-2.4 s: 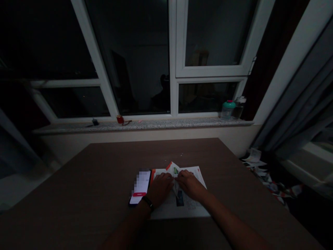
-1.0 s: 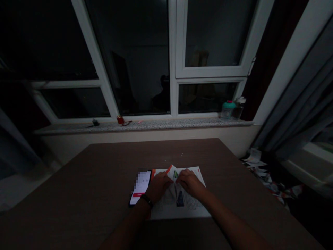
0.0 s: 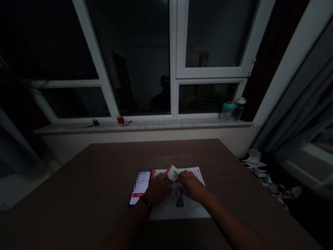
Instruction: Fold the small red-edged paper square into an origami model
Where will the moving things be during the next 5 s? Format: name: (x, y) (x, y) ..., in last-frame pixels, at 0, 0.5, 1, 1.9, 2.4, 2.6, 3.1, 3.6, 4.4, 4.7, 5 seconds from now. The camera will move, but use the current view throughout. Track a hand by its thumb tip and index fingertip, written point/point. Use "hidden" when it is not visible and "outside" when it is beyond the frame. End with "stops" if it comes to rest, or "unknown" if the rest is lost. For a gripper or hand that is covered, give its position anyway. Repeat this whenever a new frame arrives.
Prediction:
left hand: (171, 189)/(174, 185) (171, 186)/(175, 180) (170, 186)/(174, 181) (174, 192)/(175, 181) (176, 196)/(175, 182) (174, 193)/(175, 182) (176, 196)/(175, 183) (178, 196)/(175, 183) (173, 192)/(175, 182) (172, 190)/(175, 180) (171, 189)/(176, 180)
right hand: (180, 189)/(176, 184) (180, 184)/(176, 180) (179, 185)/(176, 180) (179, 190)/(176, 180) (179, 194)/(176, 180) (179, 192)/(176, 181) (179, 196)/(176, 181) (179, 195)/(176, 181) (179, 192)/(175, 180) (179, 189)/(175, 179) (179, 188)/(174, 180)

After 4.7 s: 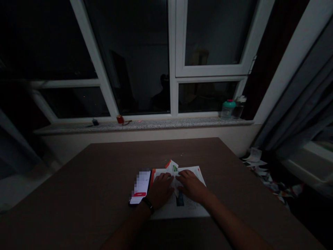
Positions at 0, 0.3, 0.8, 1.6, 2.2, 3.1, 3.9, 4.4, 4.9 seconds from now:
left hand: (172, 189)/(176, 179) (171, 188)/(176, 179) (171, 187)/(176, 179) (170, 180)/(174, 180) (171, 180)/(174, 183) (170, 183)/(174, 182) (171, 186)/(175, 182) (172, 188)/(175, 182) (175, 192)/(176, 182)
right hand: (179, 188)/(175, 178) (180, 188)/(175, 179) (179, 186)/(175, 179) (178, 180)/(176, 181) (178, 182)/(177, 183) (178, 186)/(175, 182) (179, 185)/(175, 182) (178, 193)/(174, 181) (177, 191)/(175, 182)

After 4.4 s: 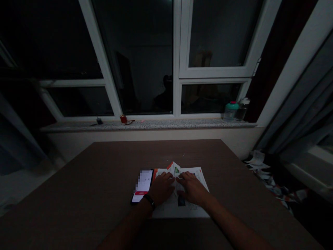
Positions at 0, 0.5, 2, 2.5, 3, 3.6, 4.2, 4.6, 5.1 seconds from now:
left hand: (173, 188)/(176, 182) (176, 192)/(177, 182) (176, 193)/(177, 181) (176, 194)/(177, 181) (175, 193)/(177, 182) (175, 191)/(177, 182) (178, 198)/(178, 182) (177, 199)/(177, 182) (174, 189)/(176, 183)

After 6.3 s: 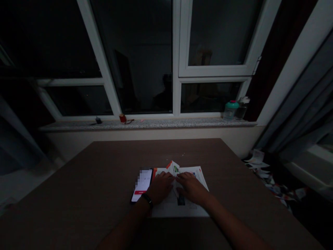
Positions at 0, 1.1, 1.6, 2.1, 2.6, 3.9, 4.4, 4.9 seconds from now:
folded red-edged origami paper: (175, 178) (175, 179) (175, 180) (175, 180) (175, 180) (175, 183) stops
left hand: (171, 186)/(176, 181) (170, 182)/(175, 183) (170, 182)/(175, 183) (173, 194)/(175, 183) (170, 188)/(175, 184) (167, 183)/(174, 182) (169, 185)/(175, 178) (168, 182)/(176, 181)
right hand: (179, 191)/(175, 179) (180, 190)/(176, 184) (181, 180)/(176, 183) (180, 189)/(177, 184) (181, 191)/(177, 185) (184, 184)/(176, 185) (182, 186)/(174, 180) (182, 182)/(174, 182)

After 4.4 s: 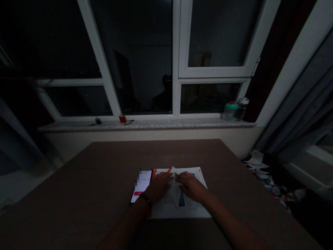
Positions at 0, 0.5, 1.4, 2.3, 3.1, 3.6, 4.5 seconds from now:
left hand: (168, 186)/(175, 179) (168, 182)/(175, 182) (165, 184)/(174, 182) (168, 183)/(172, 183) (167, 185)/(171, 183) (166, 186)/(172, 181) (163, 189)/(169, 189)
right hand: (182, 187)/(173, 181) (182, 183)/(173, 183) (184, 184)/(175, 182) (182, 184)/(179, 185) (183, 185)/(183, 185) (185, 185)/(182, 184) (188, 187)/(182, 189)

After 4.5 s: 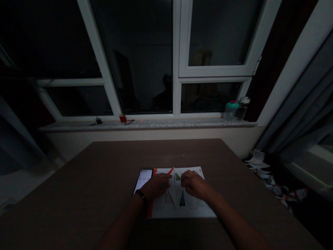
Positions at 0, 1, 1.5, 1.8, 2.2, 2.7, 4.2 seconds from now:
folded red-edged origami paper: (175, 185) (176, 186) (176, 186) (176, 187) (176, 187) (175, 182) (176, 178)
left hand: (163, 189)/(169, 188) (167, 187)/(170, 187) (169, 184)/(171, 186) (166, 185)/(172, 186) (168, 188)/(174, 188) (172, 195)/(175, 183) (171, 186)/(172, 178)
right hand: (189, 186)/(183, 189) (184, 187)/(183, 189) (181, 185)/(180, 186) (182, 185)/(179, 187) (183, 186)/(178, 188) (180, 191)/(177, 184) (185, 183)/(183, 183)

